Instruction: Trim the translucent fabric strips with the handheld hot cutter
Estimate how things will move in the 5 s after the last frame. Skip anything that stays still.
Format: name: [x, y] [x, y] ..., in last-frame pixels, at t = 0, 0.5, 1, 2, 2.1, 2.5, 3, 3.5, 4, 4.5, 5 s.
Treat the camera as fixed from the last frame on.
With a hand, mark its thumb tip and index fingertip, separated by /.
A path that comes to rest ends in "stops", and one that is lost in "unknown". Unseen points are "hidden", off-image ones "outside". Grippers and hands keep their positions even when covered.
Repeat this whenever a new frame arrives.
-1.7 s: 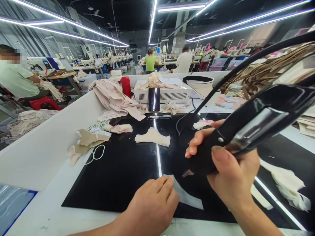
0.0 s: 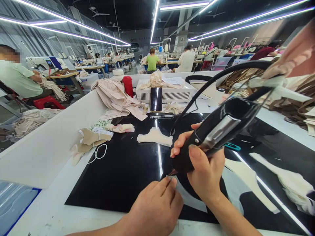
black handheld hot cutter: [217, 134] [244, 136] outside outside outside [312, 163] [223, 149] [210, 150] [201, 151] [194, 151] [202, 160]
translucent fabric strip: [182, 192] [182, 190] [183, 192] [182, 191] [182, 192] [178, 188] [167, 190] [167, 193] [163, 195] [161, 196] [155, 197]
left hand: [175, 197]/[176, 191] [176, 197]/[177, 192] [170, 193]/[178, 190] [164, 194]/[178, 189] [162, 193]/[178, 188] [163, 180]/[173, 178] [151, 197]/[153, 187] [150, 196]/[152, 194] [147, 196]/[148, 198] [140, 189]/[144, 195] [142, 190]/[148, 193]
right hand: [186, 142]/[193, 130] [210, 145]/[213, 130] [264, 175]/[257, 149] [269, 185]/[261, 157] [276, 186]/[266, 153] [244, 179]/[240, 151] [183, 162]/[192, 144] [174, 166]/[184, 145] [166, 167]/[177, 146] [161, 163]/[171, 147] [163, 173]/[173, 153]

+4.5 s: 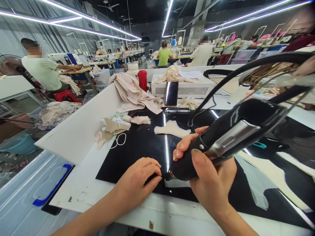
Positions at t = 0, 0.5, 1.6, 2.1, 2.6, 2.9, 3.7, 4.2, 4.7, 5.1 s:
black handheld hot cutter: [226, 138] [236, 145] [259, 135] [251, 137] [252, 148] [250, 153] [310, 142] [269, 129] [262, 130] [265, 137]
translucent fabric strip: [178, 184] [172, 184] [192, 182] [192, 183] [189, 187] [183, 188] [178, 167] stops
left hand: [157, 175]/[160, 180] [159, 177]/[164, 179] [182, 204]/[191, 173] [185, 212]/[191, 174] [184, 211]/[193, 174] [183, 211]/[194, 172] [160, 153]/[166, 158] [185, 199]/[185, 168] [183, 201]/[185, 167] [183, 202]/[185, 168]
right hand: [191, 147]/[199, 135] [195, 155]/[201, 139] [225, 139]/[230, 125] [220, 142]/[227, 129] [223, 151]/[225, 136] [218, 159]/[218, 142] [263, 148]/[262, 133] [223, 135]/[231, 125] [220, 137]/[228, 128] [221, 146]/[229, 133]

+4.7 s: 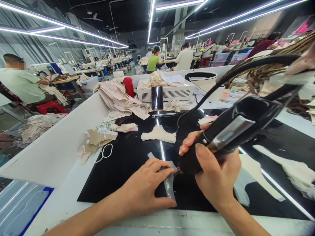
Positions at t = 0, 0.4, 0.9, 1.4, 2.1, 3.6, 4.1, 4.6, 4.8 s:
black handheld hot cutter: [229, 132] [231, 140] [251, 156] [261, 152] [268, 141] [250, 161] [276, 151] [261, 136] [251, 138]
translucent fabric strip: [168, 176] [169, 175] [170, 175] [173, 173] [179, 176] [177, 176] [178, 180] stops
left hand: [176, 209]/[175, 172] [175, 210]/[176, 173] [175, 209]/[177, 173] [172, 197]/[175, 174] [175, 199]/[182, 188] [174, 210]/[183, 191] [177, 213]/[176, 193] [175, 210]/[182, 182] [174, 210]/[180, 181]
right hand: [195, 143]/[204, 131] [196, 152]/[204, 137] [212, 170]/[211, 147] [219, 163]/[221, 144] [220, 149]/[228, 134] [208, 169]/[211, 146] [227, 156]/[232, 138] [215, 141]/[223, 130] [210, 142]/[218, 131]

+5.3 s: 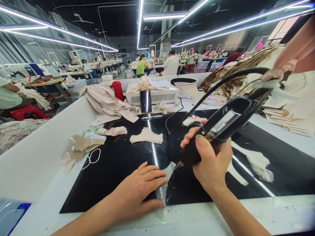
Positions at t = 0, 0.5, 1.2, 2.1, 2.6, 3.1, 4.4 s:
black handheld hot cutter: [220, 128] [220, 126] [213, 128] [234, 120] stops
translucent fabric strip: [166, 179] [166, 178] [166, 178] [160, 189] [146, 177] [142, 165] [149, 136]
left hand: [163, 209]/[168, 182] [162, 207]/[168, 182] [162, 208]/[170, 183] [155, 174]/[155, 177] [150, 162]/[148, 160] [148, 153]/[147, 148] [148, 135]/[147, 131]
right hand: [194, 132]/[202, 124] [194, 131]/[202, 124] [191, 130]/[199, 129] [184, 166]/[177, 158] [152, 160]/[154, 161] [150, 159]/[151, 159] [151, 136]/[153, 135]

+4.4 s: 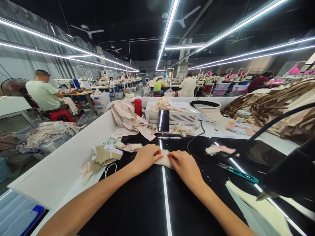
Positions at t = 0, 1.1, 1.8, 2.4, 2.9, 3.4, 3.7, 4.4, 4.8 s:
left hand: [164, 156]/[162, 150] [160, 164]/[159, 157] [160, 164]/[159, 157] [160, 163]/[159, 154] [163, 178]/[167, 173] outside/[173, 235] [159, 235]/[163, 233] [158, 226]/[164, 223] [211, 222]/[212, 207]
right hand: [167, 158]/[168, 157] [171, 163]/[167, 154] [170, 163]/[168, 154] [167, 174]/[164, 160] unknown

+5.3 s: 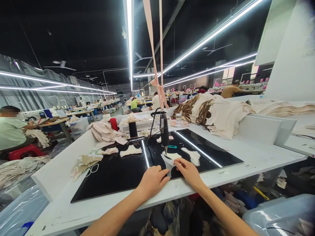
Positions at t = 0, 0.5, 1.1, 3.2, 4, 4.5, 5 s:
translucent fabric strip: [169, 164] [171, 154] [183, 148] [130, 180] [139, 166] [136, 157] [137, 163]
left hand: [168, 178]/[168, 172] [169, 179]/[171, 172] [172, 181]/[173, 172] [134, 176]/[131, 180] [141, 169]/[140, 172] [141, 165]/[139, 172] [140, 163]/[140, 171]
right hand: [171, 163]/[172, 160] [171, 143]/[171, 143] [184, 131]/[183, 131] [147, 183]/[149, 189] [153, 180]/[154, 186] unknown

